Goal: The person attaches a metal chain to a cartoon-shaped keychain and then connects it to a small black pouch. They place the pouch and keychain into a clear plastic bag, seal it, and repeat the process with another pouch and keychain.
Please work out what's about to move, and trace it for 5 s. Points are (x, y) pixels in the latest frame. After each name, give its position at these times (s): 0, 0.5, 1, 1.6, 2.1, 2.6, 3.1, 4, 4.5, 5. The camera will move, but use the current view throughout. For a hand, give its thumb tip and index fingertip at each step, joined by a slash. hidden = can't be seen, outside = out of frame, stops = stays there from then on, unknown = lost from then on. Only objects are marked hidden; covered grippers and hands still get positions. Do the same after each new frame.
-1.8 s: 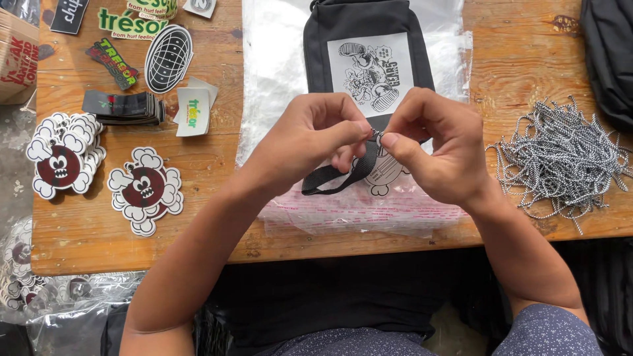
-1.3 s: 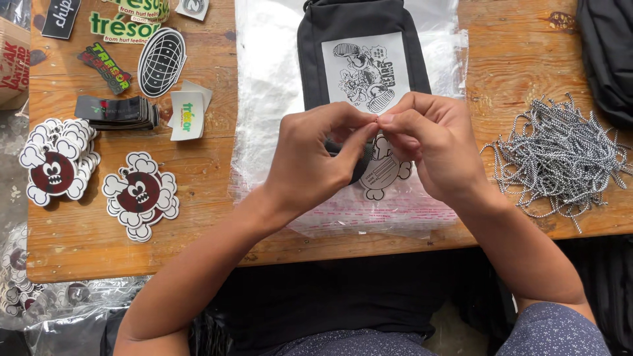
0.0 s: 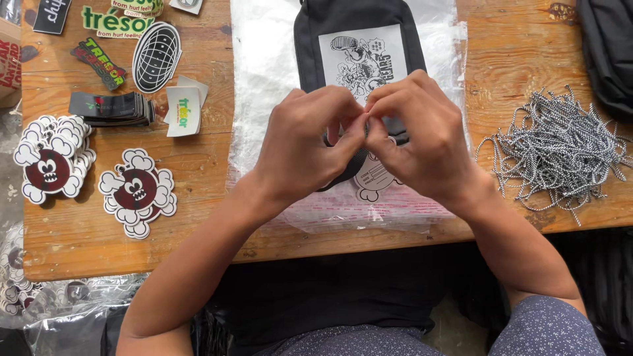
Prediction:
black pouch with white printed patch: (360, 63) (360, 63) (360, 63) (360, 63) (360, 63) (360, 63) (360, 63) (399, 76) (460, 124) (508, 162)
cartoon crossbones keychain tag: (374, 173) (377, 169) (377, 168) (376, 163) (373, 164) (413, 144) (388, 92) (396, 90) (477, 147) (510, 194)
short metal ball chain: (366, 114) (369, 116) (371, 108) (375, 113) (373, 117) (367, 145) (365, 138) (410, 150) (473, 218) (536, 256)
left hand: (363, 121)/(355, 129) (363, 114)/(359, 124) (368, 107)/(363, 118) (364, 113)/(362, 119) (359, 111)/(355, 115) (343, 109)/(350, 106) (331, 89)/(331, 86) (369, 71)/(355, 54) (460, 142)/(444, 116) (371, 190)/(374, 183)
right hand: (370, 111)/(377, 117) (375, 108)/(380, 111) (372, 107)/(376, 113) (381, 110)/(390, 111) (375, 134)/(382, 112) (412, 118)/(404, 112) (398, 89)/(405, 98) (478, 77)/(487, 74) (491, 175)/(501, 142) (538, 213)/(572, 177)

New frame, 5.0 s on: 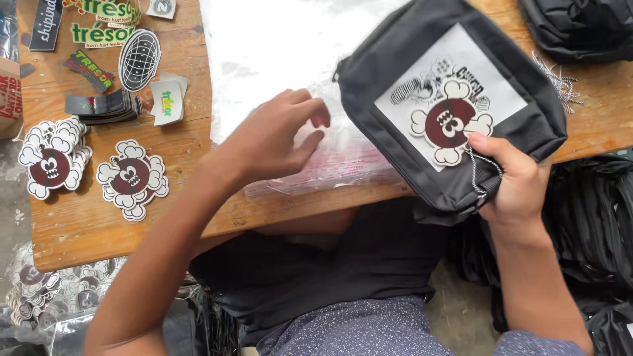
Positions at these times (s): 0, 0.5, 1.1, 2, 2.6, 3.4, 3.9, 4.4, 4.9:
black pouch with white printed patch: (451, 102) (440, 132) (504, 98) (459, 206) (439, 104) (362, 32) (353, 17) (369, 10) (345, 19)
cartoon crossbones keychain tag: (451, 124) (442, 143) (501, 114) (470, 211) (439, 118) (357, 22) outside outside (339, 10)
short metal ball chain: (482, 173) (479, 175) (547, 159) (531, 241) (460, 161) hidden hidden hidden hidden
clear plastic bag: (302, 94) (314, 101) (314, 95) (337, 91) (381, 84) (369, 56) (356, 47) (354, 45) (339, 48)
left hand: (326, 132)/(330, 129) (323, 163)/(316, 152) (332, 131)/(332, 139) (352, 87)/(344, 89) (428, 103)/(410, 110) (387, 112)/(401, 126) (358, 113)/(380, 115) (281, 109)/(265, 95) (296, 129)/(290, 115)
right hand: (475, 133)/(498, 97) (466, 147)/(474, 128) (537, 119)/(566, 84) (503, 203)/(494, 176) (456, 130)/(470, 106) (383, 23)/(380, 50) (403, 1)/(380, 21) (408, 0)/outside (404, 17)/outside

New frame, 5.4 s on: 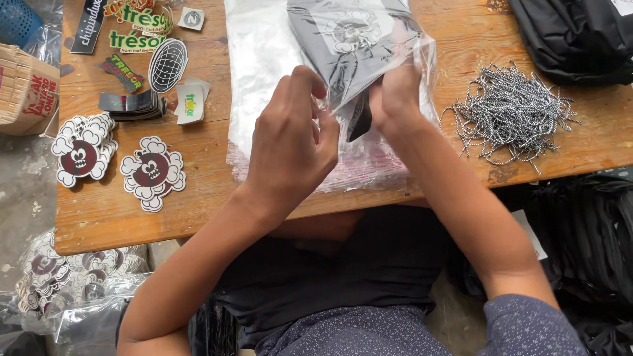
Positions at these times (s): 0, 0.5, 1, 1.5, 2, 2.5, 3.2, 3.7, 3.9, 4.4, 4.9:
black pouch with white printed patch: (354, 42) (348, 56) (347, 58) (342, 76) (339, 68) stops
cartoon crossbones keychain tag: (352, 31) (345, 46) (345, 54) (338, 69) stops
clear plastic bag: (351, 64) (336, 82) (338, 84) (328, 114) (327, 116) (325, 113) stops
left hand: (318, 116)/(318, 102) (291, 148)/(280, 129) (271, 123)/(255, 104) (258, 182)/(243, 163) (255, 185)/(249, 166) (243, 192)/(237, 177) (321, 124)/(305, 67) (320, 126)/(299, 67) (299, 110)/(286, 66) (151, 99)/(152, 88) (116, 122)/(118, 118)
right hand: (399, 37)/(378, 39) (376, 125)/(399, 93) (446, 90)/(447, 85) (411, 157)/(417, 137) (365, 127)/(355, 89) (320, 121)/(305, 87) (305, 86)/(317, 44) (308, 88)/(317, 45) (304, 89)/(316, 48) (202, 125)/(206, 104) (191, 125)/(194, 120)

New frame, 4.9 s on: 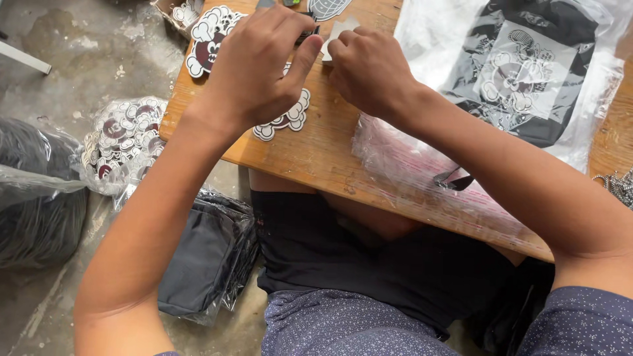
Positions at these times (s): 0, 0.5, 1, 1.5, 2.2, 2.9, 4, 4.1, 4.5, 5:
clear plastic bag: (494, 109) (494, 109) (494, 109) (515, 133) (555, 131) (525, 130) (506, 122) (506, 122) (523, 117) (532, 92)
small white tresor sticker: (356, 44) (367, 41) (577, 152) (534, 249) (556, 149) (577, 51) stops
left hand: (317, 39)/(312, 35) (362, 40)/(360, 23) (538, 165)/(581, 122) (508, 156)/(546, 141) (628, 159)/(609, 160) (422, 166)/(470, 142) (376, 153)/(429, 142) (380, 151)/(428, 140) (418, 151)/(441, 145) (426, 99)/(426, 114)
right hand: (341, 68)/(345, 64) (385, 50)/(388, 54) (598, 184)/(594, 171) (539, 287)/(552, 249) (489, 88)/(503, 56) (480, 224)/(564, 185) (578, 236)/(545, 191) (585, 243)/(545, 193) (613, 230)/(554, 195) outside/(583, 165)

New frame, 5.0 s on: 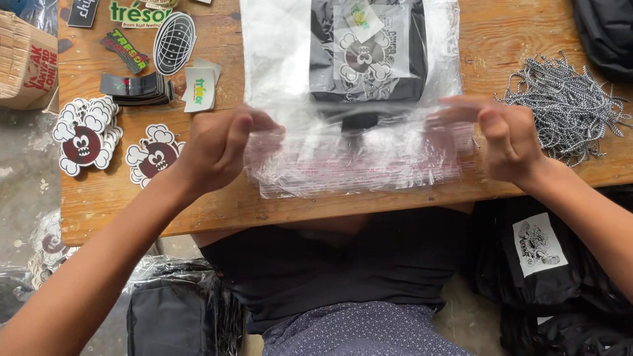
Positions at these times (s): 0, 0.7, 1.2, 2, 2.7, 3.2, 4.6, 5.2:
clear plastic bag: (354, 67) (355, 62) (358, 54) (357, 52) (355, 48) (351, 49) (353, 59) (350, 58)
left hand: (247, 120)/(273, 126) (268, 130)/(273, 135) (262, 91)/(266, 97) (265, 60)/(260, 75) (258, 55)/(255, 79) (267, 62)/(259, 73) (336, 133)/(300, 61) (339, 136)/(300, 64)
right hand: (480, 113)/(441, 107) (484, 69)/(443, 89) (498, 58)/(473, 62) (456, 24)/(454, 53) (460, 11)/(461, 54) (446, 22)/(450, 57) (434, 36)/(447, 58) (406, 86)/(421, 33)

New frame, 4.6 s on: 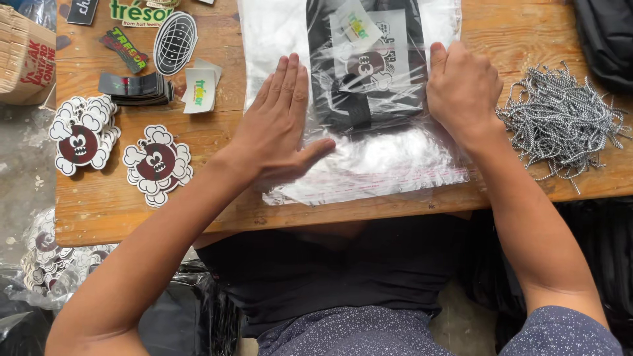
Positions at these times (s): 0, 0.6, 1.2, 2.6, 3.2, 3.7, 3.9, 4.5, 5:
black pouch with white printed patch: (368, 59) (368, 59) (368, 59) (368, 59) (368, 59) (367, 26) (479, 17) (420, 114) (3, 337)
clear plastic bag: (356, 67) (354, 67) (354, 67) (354, 67) (354, 67) (358, 32) (475, 23) (417, 126) (2, 351)
small white tresor sticker: (356, 27) (356, 27) (356, 27) (356, 27) (356, 27) (362, 14) hidden hidden hidden
right hand: (438, 45)/(450, 68) (409, 97)/(426, 44) (395, 117)/(406, 57) unknown

